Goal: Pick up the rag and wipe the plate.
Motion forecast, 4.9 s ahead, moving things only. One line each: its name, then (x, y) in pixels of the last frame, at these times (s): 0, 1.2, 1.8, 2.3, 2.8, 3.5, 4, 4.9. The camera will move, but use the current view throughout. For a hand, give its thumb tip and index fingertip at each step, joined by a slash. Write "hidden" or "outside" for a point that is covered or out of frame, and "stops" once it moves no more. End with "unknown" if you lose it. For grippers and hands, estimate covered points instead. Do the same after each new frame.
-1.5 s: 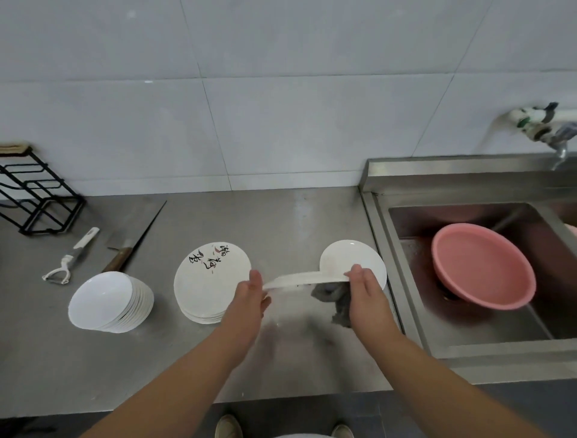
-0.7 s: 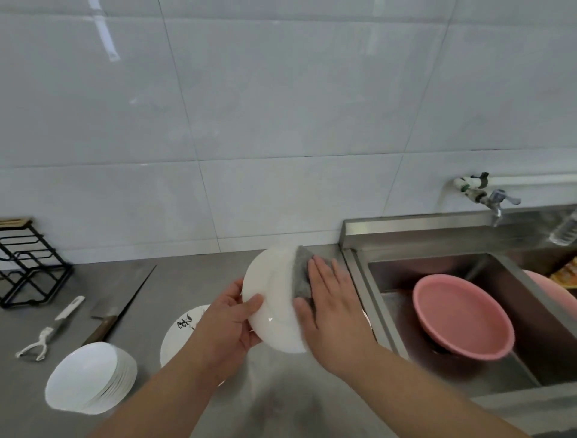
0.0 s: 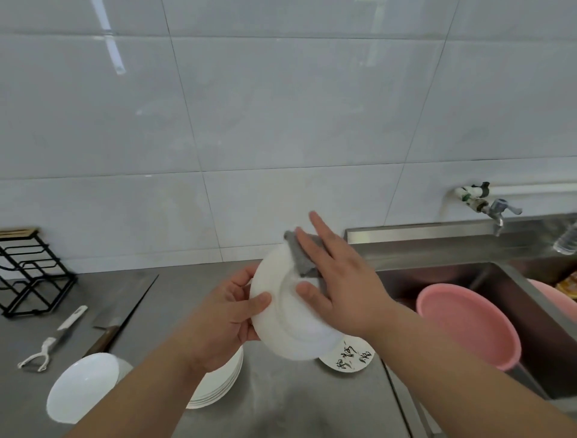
gray rag: (306, 253) (325, 247) (318, 284) (308, 284) (319, 275) (324, 245) (325, 241) (312, 269)
white plate with calligraphy: (299, 303) (292, 274) (285, 275) (280, 268) (289, 265) (281, 258) (288, 265) (274, 276)
left hand: (271, 296)/(278, 271) (258, 270)/(268, 248) (264, 280)/(265, 258) (254, 270)/(257, 251) (271, 274)/(268, 256) (253, 263)/(256, 245) (257, 267)/(263, 246) (251, 286)/(256, 266)
right hand: (294, 278)/(300, 230) (325, 267)/(333, 232) (299, 303)/(331, 258) (282, 321)/(322, 265) (304, 295)/(332, 255) (313, 268)/(336, 228) (335, 253)/(336, 228) (317, 273)/(324, 253)

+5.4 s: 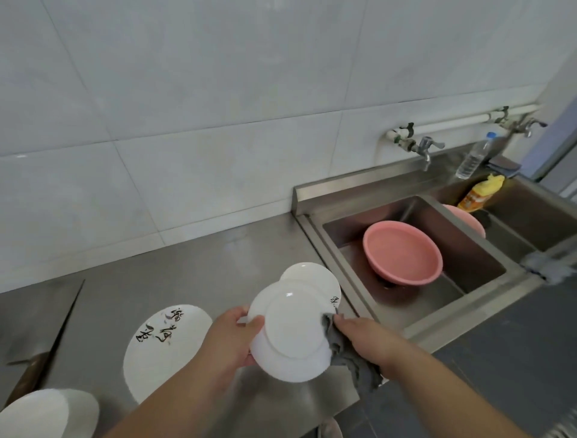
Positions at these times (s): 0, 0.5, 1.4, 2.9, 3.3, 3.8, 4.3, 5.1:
gray rag: (347, 354) (356, 297) (332, 275) (217, 331) (241, 338) (272, 346) (271, 354) (269, 365)
white plate with calligraphy: (294, 331) (324, 304) (312, 290) stops
white plate with calligraphy: (168, 350) (168, 350) (168, 350) (173, 351) (176, 350) (223, 366) (281, 381) (279, 382)
left hand: (260, 315)/(262, 310) (305, 292)/(300, 297) (287, 295)/(280, 287) (141, 386)/(120, 372) (138, 369)/(123, 367) (186, 388)/(173, 373) (254, 407)/(244, 392) (265, 416)/(240, 371)
right hand: (333, 312)/(331, 341) (356, 302)/(349, 294) (333, 275)/(335, 270) (204, 341)/(210, 315) (209, 339)/(214, 323) (257, 347)/(260, 342) (309, 367)/(310, 353) (287, 407)/(279, 369)

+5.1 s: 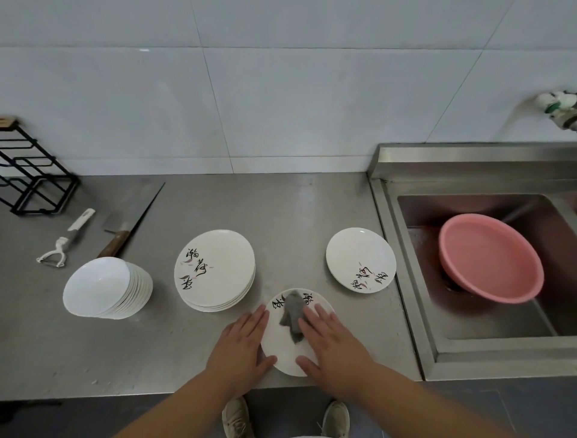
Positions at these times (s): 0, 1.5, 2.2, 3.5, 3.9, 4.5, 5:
gray rag: (294, 314) (319, 304) (320, 330) (323, 330) (323, 318) (329, 347) (332, 297)
white plate with calligraphy: (298, 332) (296, 327) (294, 330) (299, 327) (297, 319) (298, 324) (306, 285)
left hand: (276, 355)/(266, 307) (277, 351)/(264, 306) (280, 372)/(265, 355) (293, 377)/(284, 347) (286, 361)/(282, 342) (279, 325)/(265, 308) (283, 277)/(265, 279)
right hand: (298, 357)/(302, 321) (304, 346)/(315, 307) (299, 367)/(314, 328) (304, 369)/(315, 331) (323, 356)/(316, 330) (327, 320)/(338, 322) (353, 268)/(344, 281)

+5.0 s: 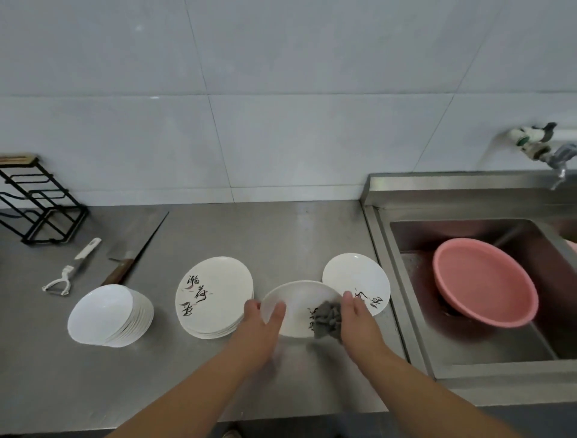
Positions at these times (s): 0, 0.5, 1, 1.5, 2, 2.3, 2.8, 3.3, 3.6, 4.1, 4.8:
gray rag: (327, 321) (354, 258) (310, 190) (305, 212) (344, 166) (362, 179) (358, 173) (353, 173) (352, 201) (344, 215) (357, 175)
white plate with calligraphy: (302, 309) (296, 244) (299, 214) (304, 204) (325, 222) (323, 210) (326, 214) (313, 202) (314, 200) (310, 207) (323, 205)
left hand: (279, 302)/(262, 304) (259, 246)/(262, 231) (270, 217)/(270, 192) (269, 207)/(269, 177) (295, 219)/(291, 186) (284, 215)/(285, 182) (288, 190)/(300, 176) (278, 199)/(284, 175) (294, 202)/(286, 173) (281, 210)/(284, 187) (290, 201)/(302, 173)
right hand: (346, 292)/(338, 305) (347, 256)/(345, 233) (310, 219)/(322, 175) (299, 264)/(315, 192) (366, 184)/(361, 146) (366, 199)/(369, 157) (379, 201)/(362, 153) (359, 192)/(365, 152) (346, 224)/(359, 182) (332, 252)/(358, 203) (382, 183)/(368, 160)

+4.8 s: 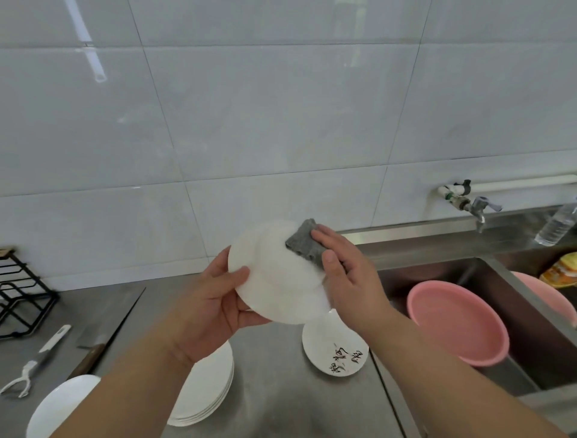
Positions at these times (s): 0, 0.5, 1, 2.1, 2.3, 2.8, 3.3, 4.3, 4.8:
gray rag: (307, 244) (320, 247) (312, 253) (348, 380) (367, 420) (387, 349) (373, 339) (330, 331) (234, 363)
white plate with calligraphy: (282, 272) (282, 257) (280, 270) (297, 343) (309, 374) (340, 346) (339, 343) (336, 339) (336, 339)
white plate with calligraphy: (198, 379) (198, 379) (198, 379) (198, 379) (198, 379) (198, 379) (198, 379) (198, 379) (124, 346)
left hand: (254, 272)/(263, 247) (263, 276)/(257, 243) (257, 280)/(260, 252) (260, 332)/(272, 321) (278, 348)/(283, 346) (312, 340)/(319, 334) (311, 344)/(305, 328) (267, 337)/(262, 322) (158, 393)/(146, 382)
right hand: (325, 250)/(316, 230) (315, 272)/(338, 230) (316, 271)/(326, 240) (347, 334)/(338, 348) (357, 379)/(354, 408) (383, 361)/(377, 349) (372, 345)/(368, 334) (316, 333)/(323, 318) (220, 372)/(231, 347)

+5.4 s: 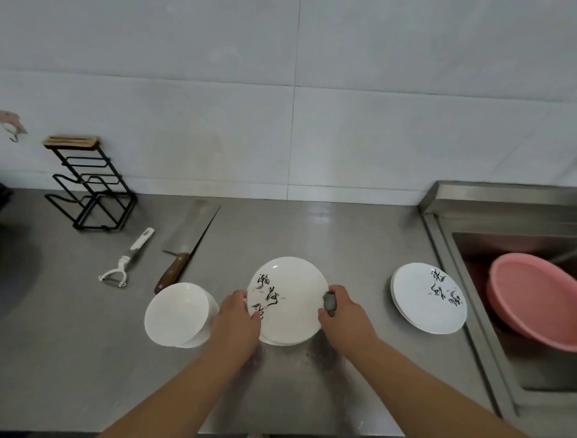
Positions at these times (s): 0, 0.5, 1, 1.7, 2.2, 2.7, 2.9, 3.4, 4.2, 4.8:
gray rag: (330, 303) (404, 348) (420, 376) (374, 359) (365, 376) (371, 377) (383, 350) (387, 350) (387, 341) (398, 370)
white plate with calligraphy: (288, 299) (357, 341) (376, 368) (377, 368) (372, 365) (372, 365) (370, 366) (371, 364) stops
left hand: (256, 311)/(250, 298) (333, 353)/(322, 317) (354, 385)/(342, 355) (351, 388)/(335, 342) (350, 391)/(337, 347) (349, 389)/(335, 346) (348, 387)/(336, 345) (351, 387)/(336, 343) (352, 413)/(339, 389) (373, 409)/(360, 397)
right hand: (322, 309)/(328, 291) (392, 349)/(400, 345) (412, 380)/(417, 368) (373, 402)/(369, 352) outside/(359, 388) outside/(364, 395) (396, 403)/(380, 362) (384, 394)/(383, 361) (392, 377)/(385, 338) (394, 406)/(393, 365)

